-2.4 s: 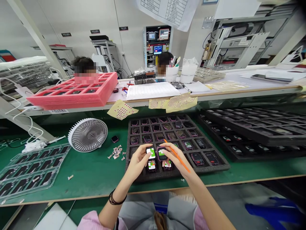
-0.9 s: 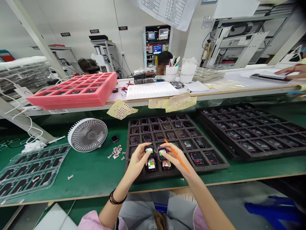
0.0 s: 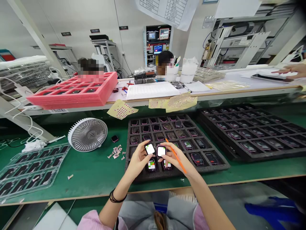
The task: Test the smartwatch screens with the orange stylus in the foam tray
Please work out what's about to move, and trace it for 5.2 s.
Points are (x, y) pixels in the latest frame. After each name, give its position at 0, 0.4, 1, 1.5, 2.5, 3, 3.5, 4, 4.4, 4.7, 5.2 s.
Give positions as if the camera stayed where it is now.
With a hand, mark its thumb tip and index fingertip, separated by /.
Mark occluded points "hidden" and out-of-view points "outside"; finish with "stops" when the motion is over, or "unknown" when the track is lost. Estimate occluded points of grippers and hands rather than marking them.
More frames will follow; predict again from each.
orange stylus: (176, 157) (179, 156) (176, 156) (178, 156) (178, 156) (178, 155) (176, 158) (176, 162) (179, 161) (179, 163) (182, 163)
purple smartwatch: (150, 149) (150, 154) (150, 153) (149, 157) (150, 153) (150, 152) (159, 159) (157, 161) stops
purple smartwatch: (162, 151) (165, 154) (162, 153) (166, 157) (162, 153) (163, 152) (162, 154) (161, 156) (161, 159) stops
left hand: (153, 153)/(150, 141) (150, 149)/(152, 147) (155, 157)/(152, 147) (150, 149)/(153, 151) (148, 148)/(152, 147) (148, 148)/(151, 145) (161, 164)/(162, 152) stops
right hand: (162, 155)/(160, 146) (164, 149)/(163, 150) (160, 158)/(161, 148) (161, 151)/(163, 151) (163, 158)/(161, 148) (165, 152)/(161, 147) (162, 153)/(158, 148) (162, 161)/(157, 151) (164, 164)/(159, 154) (163, 166)/(156, 152) (169, 152)/(160, 147)

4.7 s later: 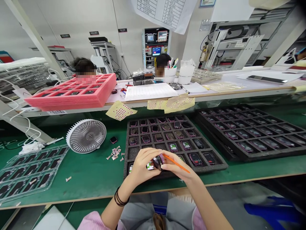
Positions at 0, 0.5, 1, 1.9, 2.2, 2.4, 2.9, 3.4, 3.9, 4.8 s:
orange stylus: (177, 164) (181, 163) (190, 164) (190, 169) (191, 169) (190, 169) (173, 165) (177, 162) (177, 162) (157, 151)
purple smartwatch: (156, 163) (155, 162) (154, 160) (154, 161) (155, 161) (155, 161) (155, 157) (157, 154) (156, 156) (133, 152)
purple smartwatch: (161, 159) (161, 160) (160, 158) (160, 158) (160, 157) (160, 157) (160, 156) (161, 149) (161, 153) (148, 146)
left hand: (156, 166)/(163, 153) (157, 166)/(161, 153) (158, 165)/(159, 151) (158, 165)/(159, 151) (158, 165)/(160, 151) (158, 165)/(160, 151) (158, 161)/(160, 148) (161, 160)/(161, 152) (160, 161)/(159, 149) (136, 156)/(140, 151)
right hand: (161, 167)/(155, 153) (167, 153)/(159, 148) (183, 152)/(173, 164) (180, 156)/(168, 167) (181, 157)/(169, 167) (180, 156)/(169, 167) (158, 163)/(167, 162) (162, 158)/(173, 162) (161, 158)/(172, 162) (149, 146)/(155, 149)

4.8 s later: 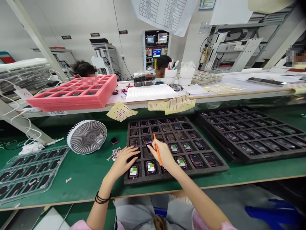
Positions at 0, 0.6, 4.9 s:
orange stylus: (158, 152) (167, 161) hidden
left hand: (136, 157)/(141, 152) (73, 155)/(76, 154) (64, 157)/(57, 151)
right hand: (150, 147)/(156, 150) (157, 155)/(163, 161) unknown

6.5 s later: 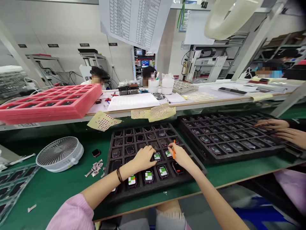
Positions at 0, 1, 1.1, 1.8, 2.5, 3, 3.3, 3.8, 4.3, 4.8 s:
orange stylus: (174, 149) (163, 147) (160, 146) (155, 148) (156, 148) (155, 145) (153, 141) (152, 143) stops
purple smartwatch: (157, 156) (142, 143) (141, 143) (140, 142) (140, 144) (139, 144) (137, 139) (138, 140) stops
purple smartwatch: (169, 153) (154, 148) (153, 149) (148, 152) (149, 152) (148, 149) (147, 143) (146, 145) stops
left hand: (156, 162)/(156, 154) (143, 147)/(143, 138) (141, 145)/(143, 138) (138, 142)/(140, 138) (138, 142)/(141, 138) (134, 138)/(140, 138) (135, 138)/(137, 133) (138, 142)/(138, 134) (136, 139)/(139, 135) (139, 143)/(138, 136)
right hand: (169, 148)/(167, 149) (154, 150)/(153, 143) (151, 149)/(151, 144) (147, 150)/(145, 145) (148, 148)/(146, 146) (148, 144)/(145, 143) (146, 142)/(145, 138) (144, 148)/(145, 140) (146, 145)/(146, 141) (144, 148)/(145, 141)

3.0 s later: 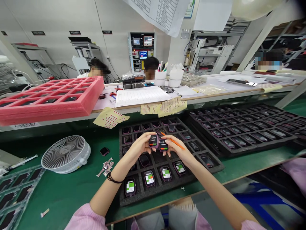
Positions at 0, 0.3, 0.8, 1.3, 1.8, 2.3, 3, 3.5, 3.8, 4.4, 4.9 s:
purple smartwatch: (153, 141) (150, 135) (151, 136) (152, 137) (152, 137) (152, 143) (154, 142) (153, 136) (154, 139) (154, 137) (154, 143)
purple smartwatch: (164, 145) (161, 139) (161, 141) (162, 142) (161, 142) (164, 146) (165, 145) (163, 142) (163, 142) (163, 143) (164, 145)
left hand: (152, 135)/(156, 135) (151, 135)/(151, 129) (155, 139)/(153, 131) (153, 136)/(153, 132) (156, 140)/(153, 132) (154, 135)/(155, 138) (153, 136)/(156, 136) (156, 141)/(154, 132) (155, 138)/(156, 134) (156, 141)/(155, 132) (155, 137)/(156, 137)
right hand: (166, 141)/(162, 139) (164, 138)/(160, 135) (162, 146)/(160, 137) (163, 142)/(161, 138) (161, 145)/(161, 138) (163, 140)/(162, 142) (163, 141)/(163, 141) (161, 146)/(161, 138) (161, 146)/(161, 138) (163, 142)/(162, 138) (165, 139)/(163, 139)

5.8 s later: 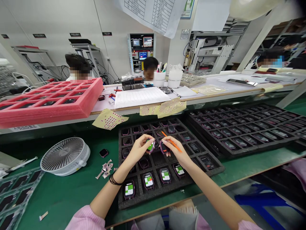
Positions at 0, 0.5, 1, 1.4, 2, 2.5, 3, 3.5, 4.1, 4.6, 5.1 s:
left hand: (155, 140)/(154, 141) (155, 144)/(154, 133) (154, 143)/(154, 133) (154, 142)/(155, 136) (154, 142)/(155, 136) (154, 142)/(156, 136) (155, 144)/(155, 135) (155, 142)/(156, 137) (153, 139)/(154, 134) stops

